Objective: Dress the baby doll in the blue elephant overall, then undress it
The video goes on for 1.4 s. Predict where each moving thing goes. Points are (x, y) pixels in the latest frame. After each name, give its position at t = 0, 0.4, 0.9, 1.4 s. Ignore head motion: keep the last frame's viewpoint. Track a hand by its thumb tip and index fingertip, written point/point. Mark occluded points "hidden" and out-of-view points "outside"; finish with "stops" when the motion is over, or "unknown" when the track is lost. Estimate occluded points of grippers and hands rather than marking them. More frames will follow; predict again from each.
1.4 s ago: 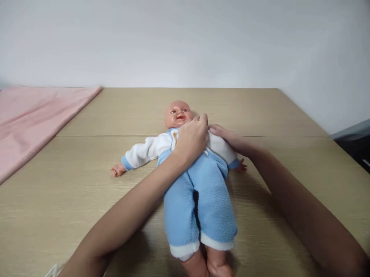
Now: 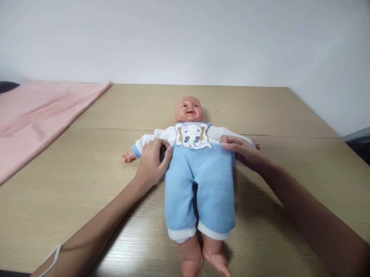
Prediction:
left hand: (171, 147)/(169, 150) (171, 148)/(168, 150) (166, 146)/(165, 148) (167, 154)/(173, 150)
right hand: (216, 144)/(229, 151) (220, 141)/(225, 135) (216, 144)/(214, 141) (230, 147)/(231, 133)

